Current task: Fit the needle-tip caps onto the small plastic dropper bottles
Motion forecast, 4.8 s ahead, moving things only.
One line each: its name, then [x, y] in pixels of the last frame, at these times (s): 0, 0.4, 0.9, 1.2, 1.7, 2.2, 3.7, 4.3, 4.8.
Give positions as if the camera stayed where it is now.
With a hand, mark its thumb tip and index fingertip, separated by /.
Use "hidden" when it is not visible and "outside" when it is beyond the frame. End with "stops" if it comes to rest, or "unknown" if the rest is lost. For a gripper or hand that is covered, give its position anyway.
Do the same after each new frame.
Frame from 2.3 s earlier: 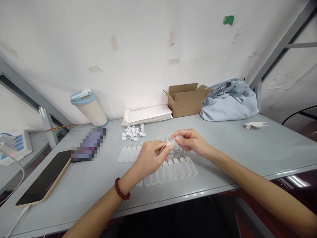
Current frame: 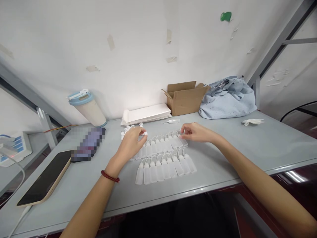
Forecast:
small translucent dropper bottle: [183, 141] [183, 140] [183, 133] [176, 139] [175, 141] [173, 143] [174, 143] [170, 137] [168, 137]
small white cap: [145, 134] [148, 134] [155, 136] [165, 139] [163, 137] [165, 141] [165, 140] [163, 138] [162, 138]
left hand: [145, 135]/[146, 134] [149, 136]/[150, 136] [156, 138]/[157, 137] [166, 139]/[169, 138] [164, 137]/[168, 136] [166, 140]/[166, 148] [169, 142]/[168, 142] [165, 136]/[164, 142] [165, 141]/[165, 147]
right hand: [181, 137]/[183, 136] [182, 138]/[187, 140] [180, 129]/[180, 131] [173, 133]/[171, 139] [172, 135]/[170, 143] [168, 136]/[169, 136] [169, 135]/[169, 136] [168, 139]/[167, 137] [171, 134]/[171, 140]

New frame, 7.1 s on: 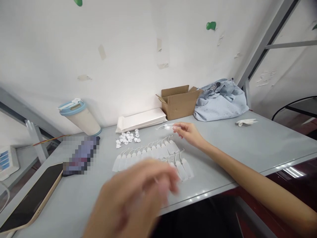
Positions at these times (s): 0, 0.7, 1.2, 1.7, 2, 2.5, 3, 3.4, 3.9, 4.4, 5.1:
small translucent dropper bottle: [174, 147] [174, 147] [174, 147] [174, 147] [174, 147] [175, 145] [173, 144] [168, 144] stops
small white cap: hidden hidden hidden hidden [144, 137] [152, 139] [160, 141] [162, 144] stops
right hand: [173, 128]/[171, 130] [175, 126]/[175, 122] [176, 125]/[175, 120] [175, 135]/[177, 139] [175, 144]/[178, 149] [174, 142]/[181, 144] [168, 140]/[171, 146] [168, 141]/[173, 149] [167, 140]/[167, 146] [166, 142]/[166, 144] [166, 138]/[169, 142]

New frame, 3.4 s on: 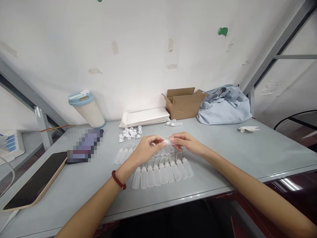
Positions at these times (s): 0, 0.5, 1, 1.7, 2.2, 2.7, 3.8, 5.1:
left hand: [167, 142]/[167, 145] [167, 142]/[163, 153] [165, 140]/[163, 155] [167, 141]/[165, 153] [169, 142]/[167, 154] [167, 139]/[164, 149] [169, 142]/[162, 155] [166, 142]/[162, 152]
right hand: [170, 139]/[175, 147] [170, 138]/[169, 144] [169, 140]/[168, 142] [169, 136]/[171, 140] [169, 135]/[172, 141] [170, 139]/[170, 143] [171, 137]/[180, 145] [170, 136]/[173, 144]

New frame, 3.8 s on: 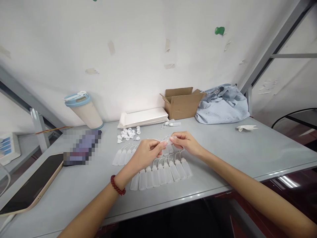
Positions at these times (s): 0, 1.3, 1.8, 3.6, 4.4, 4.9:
small translucent dropper bottle: [169, 142] [167, 141] [172, 127] [176, 127] stops
small translucent dropper bottle: hidden hidden [169, 146] [169, 147] [171, 138] [170, 144]
small white cap: [165, 143] [164, 141] [167, 127] [170, 127] stops
small white cap: hidden hidden hidden hidden [142, 135] [160, 138]
left hand: [167, 143]/[160, 155] [164, 143]/[160, 153] [137, 138]/[142, 137] [171, 160]/[171, 168] [145, 135]/[145, 134] [160, 137]/[164, 138]
right hand: [169, 137]/[178, 146] [168, 136]/[172, 145] [174, 129]/[173, 126] [168, 144]/[173, 146] [170, 138]/[174, 142] [168, 140]/[169, 148]

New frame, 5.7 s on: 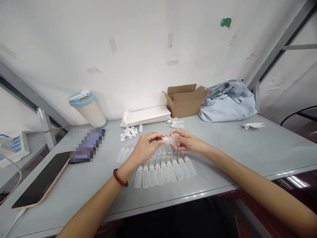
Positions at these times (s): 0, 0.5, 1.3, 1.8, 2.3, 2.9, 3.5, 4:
left hand: [167, 140]/[168, 140] [168, 141]/[169, 144] [168, 140]/[168, 140] [168, 140]/[166, 146] [166, 135]/[165, 148] [168, 141]/[168, 142] [170, 139]/[168, 149] [171, 143]/[167, 148]
right hand: [171, 135]/[173, 138] [171, 134]/[173, 139] [170, 136]/[171, 141] [171, 134]/[175, 142] [170, 137]/[169, 140] [173, 132]/[179, 142] [175, 131]/[177, 138] [172, 131]/[182, 138]

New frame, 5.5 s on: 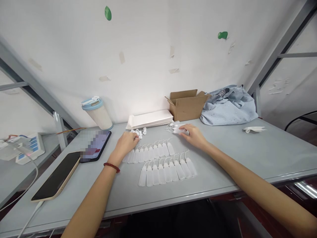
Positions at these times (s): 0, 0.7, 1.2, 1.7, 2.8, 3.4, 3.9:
small translucent dropper bottle: [170, 148] [170, 148] [173, 148] [174, 142] [170, 141] stops
small white cap: hidden [144, 136] [152, 136] [161, 138] [164, 141] [166, 141] [166, 143]
left hand: [140, 139]/[138, 136] [147, 135]/[142, 140] [159, 136]/[153, 137] [165, 140]/[164, 138] [168, 138]/[164, 148] [169, 141]/[169, 145] [167, 138]/[164, 151]
right hand: [180, 133]/[179, 130] [173, 141]/[177, 144] [172, 148]/[178, 151] [172, 139]/[175, 144] [172, 137]/[174, 140] [173, 135]/[180, 143] [171, 141]/[172, 145]

